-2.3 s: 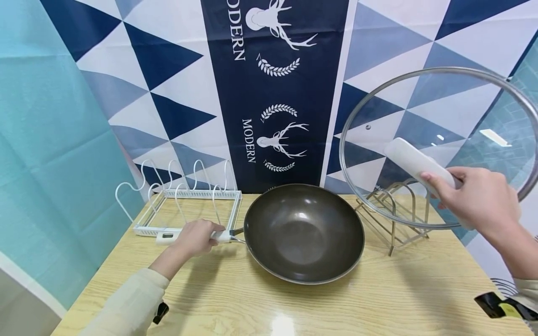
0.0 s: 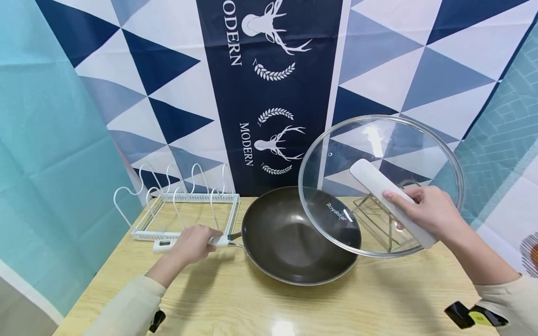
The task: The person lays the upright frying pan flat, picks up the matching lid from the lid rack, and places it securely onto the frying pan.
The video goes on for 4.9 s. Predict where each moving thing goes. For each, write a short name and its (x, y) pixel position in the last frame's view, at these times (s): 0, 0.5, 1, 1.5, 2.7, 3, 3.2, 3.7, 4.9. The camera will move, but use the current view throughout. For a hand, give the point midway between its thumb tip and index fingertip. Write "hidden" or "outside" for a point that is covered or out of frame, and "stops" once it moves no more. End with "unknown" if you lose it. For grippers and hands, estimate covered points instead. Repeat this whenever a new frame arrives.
glass pan lid with white handle: (382, 186) (379, 189) (373, 191) (368, 195) (345, 210) (340, 211) (338, 212) (335, 215) (329, 217)
right hand: (398, 200) (395, 202) (390, 205) (383, 206) (364, 214) (359, 214) (357, 214) (354, 216) (346, 218)

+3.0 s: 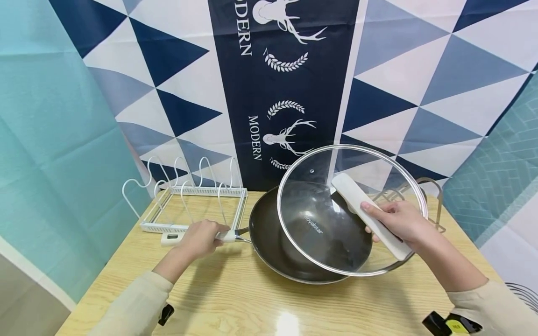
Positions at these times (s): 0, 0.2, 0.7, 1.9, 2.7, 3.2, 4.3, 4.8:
glass pan lid with white handle: (352, 210) (350, 211) (347, 214) (340, 216) (335, 217) (332, 219) (322, 224) (317, 224)
right hand: (372, 214) (370, 214) (367, 216) (358, 217) (353, 218) (350, 219) (341, 221) (334, 222)

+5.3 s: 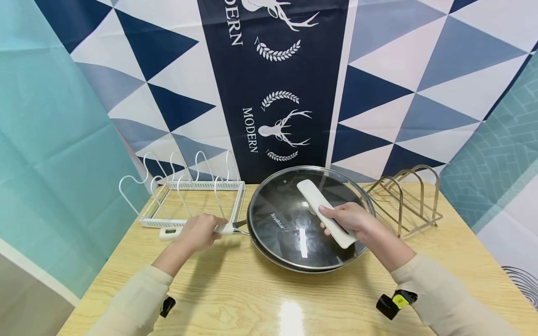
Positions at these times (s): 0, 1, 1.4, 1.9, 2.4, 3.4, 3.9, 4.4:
right hand: (328, 215) (324, 218) (324, 218) (324, 218) (327, 222) (332, 226) stops

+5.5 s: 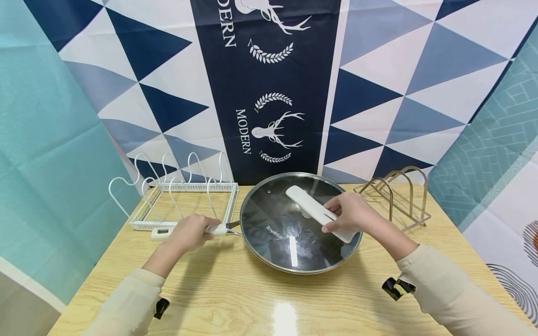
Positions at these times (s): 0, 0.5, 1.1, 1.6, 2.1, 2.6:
right hand: (332, 220) (336, 221) (339, 219) (341, 215) stops

